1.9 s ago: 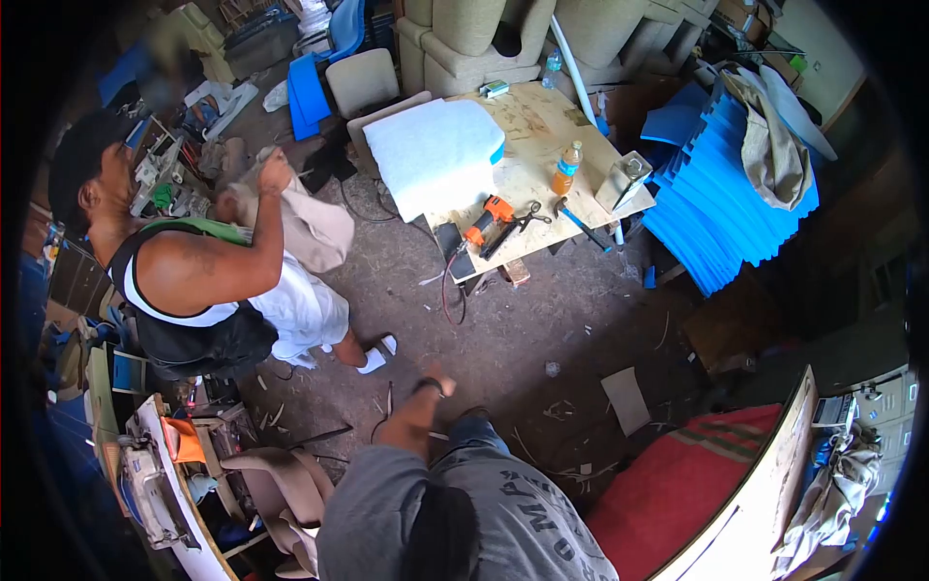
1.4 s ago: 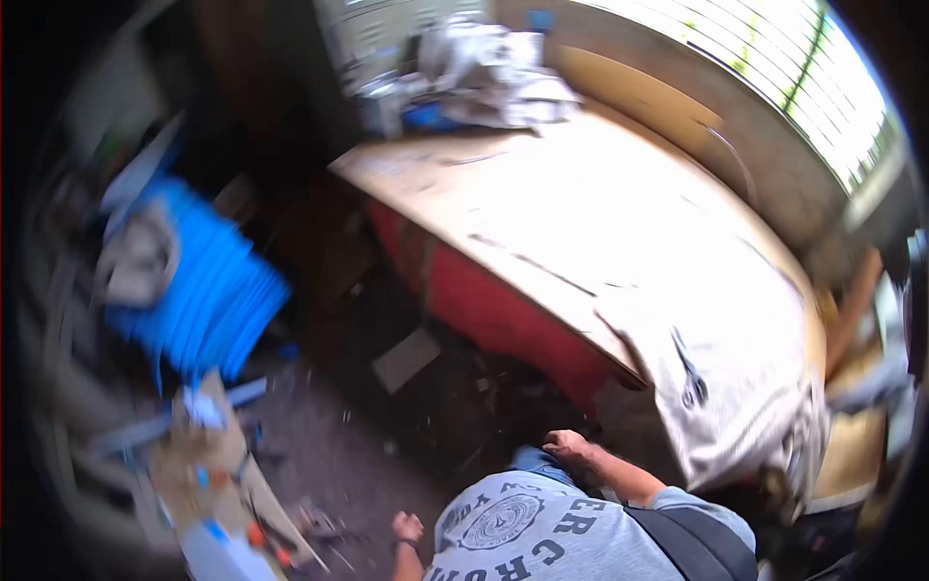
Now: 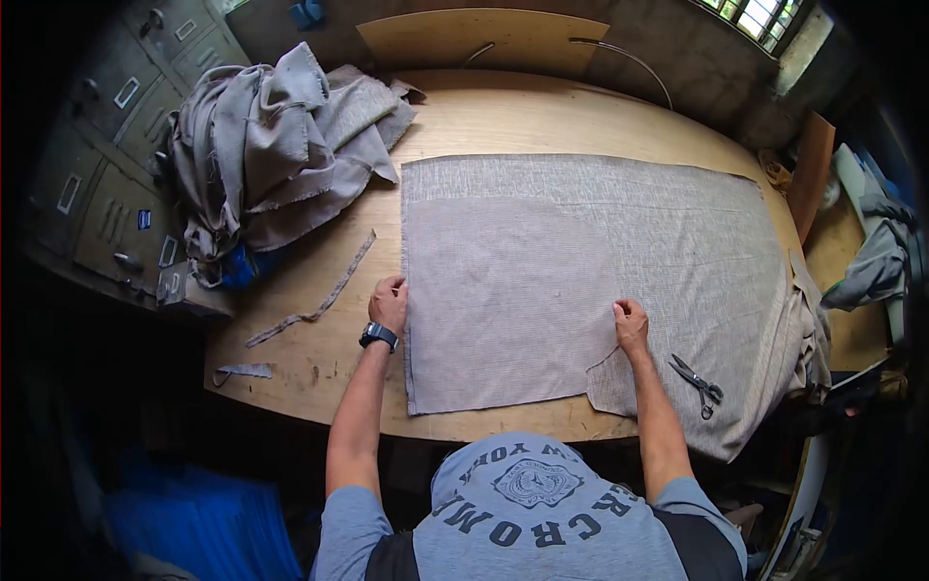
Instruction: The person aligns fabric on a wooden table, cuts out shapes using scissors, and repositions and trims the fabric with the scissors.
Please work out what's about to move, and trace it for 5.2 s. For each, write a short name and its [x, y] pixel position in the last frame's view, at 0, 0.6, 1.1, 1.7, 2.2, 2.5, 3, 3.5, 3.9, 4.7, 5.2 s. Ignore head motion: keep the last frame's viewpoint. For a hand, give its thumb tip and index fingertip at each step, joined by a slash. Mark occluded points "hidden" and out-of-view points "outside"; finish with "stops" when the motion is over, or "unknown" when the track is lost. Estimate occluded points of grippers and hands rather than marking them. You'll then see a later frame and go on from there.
grey rounded fabric pattern piece: [508, 302] [501, 277] [497, 279] [494, 288] [506, 302] stops
left hand: [404, 286]/[402, 281] [415, 207]/[413, 202] [415, 204]/[412, 202] [418, 267]/[405, 273] [418, 308]/[406, 314] [417, 310]/[407, 314] [415, 309]/[406, 313] [416, 310]/[405, 314] [417, 309]/[406, 313] [489, 340]/[489, 313] [547, 373]/[549, 346]
right hand: [614, 306]/[615, 304] [596, 242]/[599, 238] [593, 230]/[597, 237] [601, 275]/[607, 279] [611, 314]/[615, 321] [611, 314]/[619, 323] [612, 313]/[614, 317] [612, 316]/[614, 320] [613, 315]/[615, 318] [657, 356]/[664, 350] [702, 408]/[707, 394]

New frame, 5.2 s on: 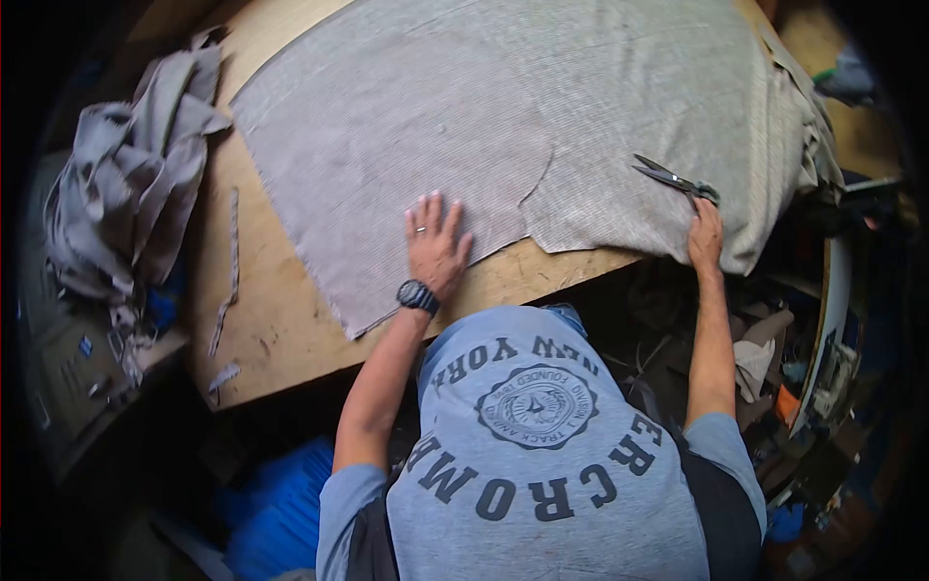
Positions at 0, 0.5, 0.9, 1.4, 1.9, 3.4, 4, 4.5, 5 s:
large metal scissors: [679, 182] [674, 179] [676, 182] [676, 183] [679, 188] [562, 288] [561, 277] stops
left hand: [466, 235]/[454, 202] [485, 198]/[456, 164] [461, 207]/[433, 175] [379, 285]/[345, 273] [341, 324]/[325, 318] unknown
right hand: [696, 218]/[699, 198] [698, 209]/[699, 188] [706, 214]/[703, 193] [707, 214]/[704, 194] [704, 220]/[703, 205] [559, 324]/[580, 332] [555, 311]/[578, 318] [559, 307]/[581, 316] [562, 306]/[580, 317]

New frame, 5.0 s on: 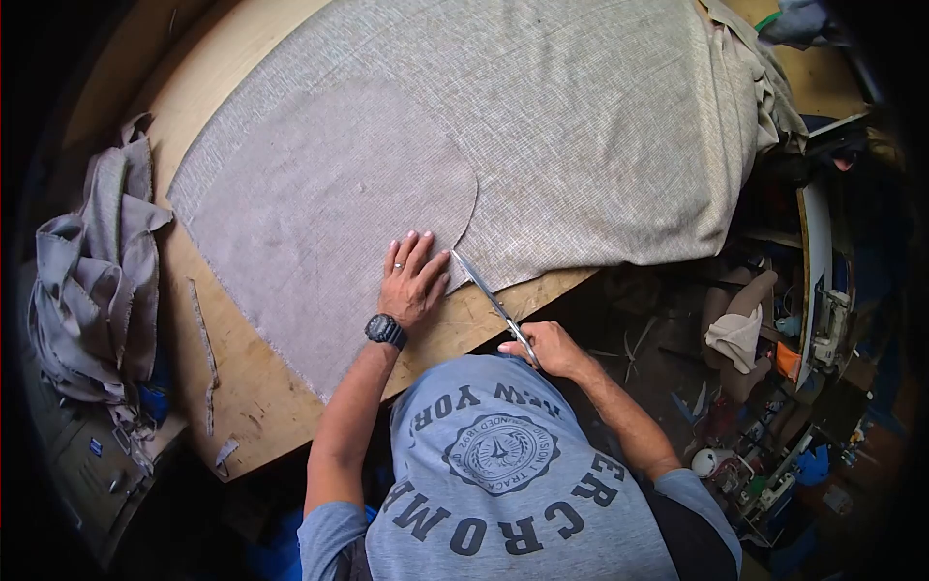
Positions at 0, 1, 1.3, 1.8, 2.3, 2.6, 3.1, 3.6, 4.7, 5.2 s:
large metal scissors: [502, 312] [418, 321] [421, 307] [428, 295] [440, 288] [447, 285] [457, 272] [470, 257] hidden hidden
left hand: [443, 277]/[445, 254] [436, 254]/[447, 243] stops
right hand: [503, 347]/[527, 351] [403, 318]/[405, 347] [399, 313]/[398, 340] [407, 298]/[406, 324] [418, 297]/[416, 324] [421, 298]/[421, 330] [433, 284]/[435, 314] [446, 280]/[450, 303] unknown

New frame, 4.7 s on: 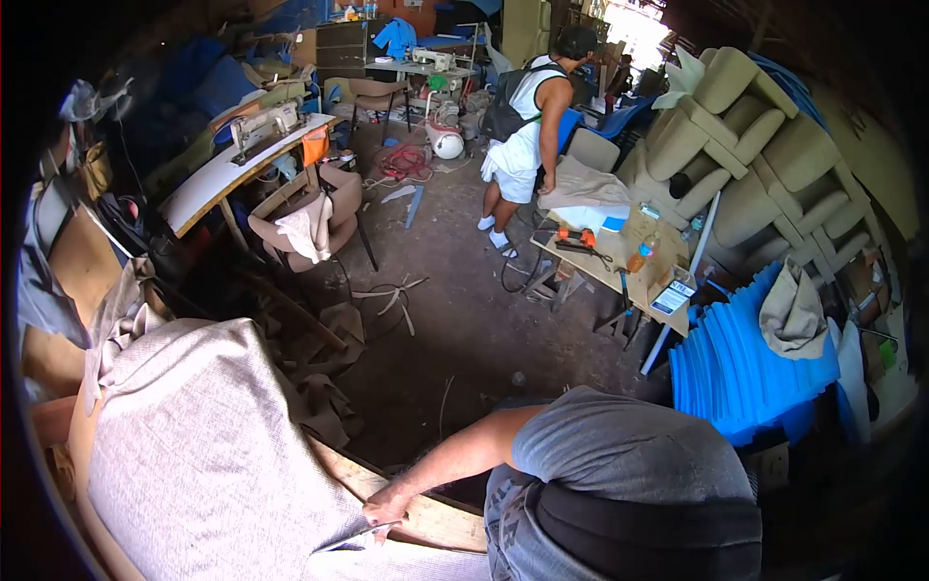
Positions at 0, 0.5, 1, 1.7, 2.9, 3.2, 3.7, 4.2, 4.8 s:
large metal scissors: hidden hidden hidden [342, 536] [317, 537] [314, 540] [307, 550] [305, 556] [299, 572]

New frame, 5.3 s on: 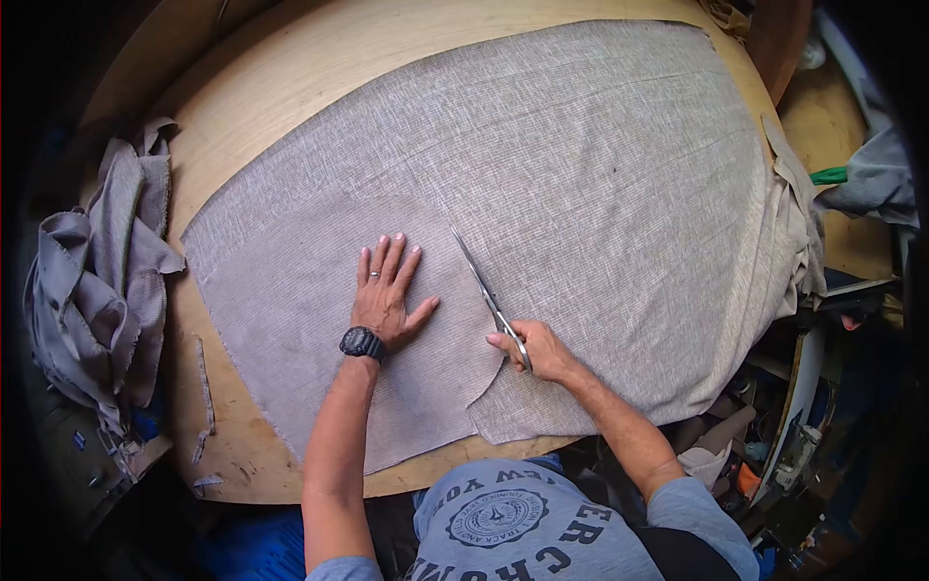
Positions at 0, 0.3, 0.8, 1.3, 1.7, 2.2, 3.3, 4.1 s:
large metal scissors: [495, 308] [492, 305] [485, 287] [483, 269] [486, 257] [486, 235] [462, 203] [428, 189]
right hand: [490, 341]/[512, 357] [489, 340]/[510, 355] [482, 326]/[498, 335] [481, 308]/[498, 315] [489, 294]/[504, 300] [496, 270]/[523, 273] [480, 229]/[518, 214] [455, 212]/[486, 180]

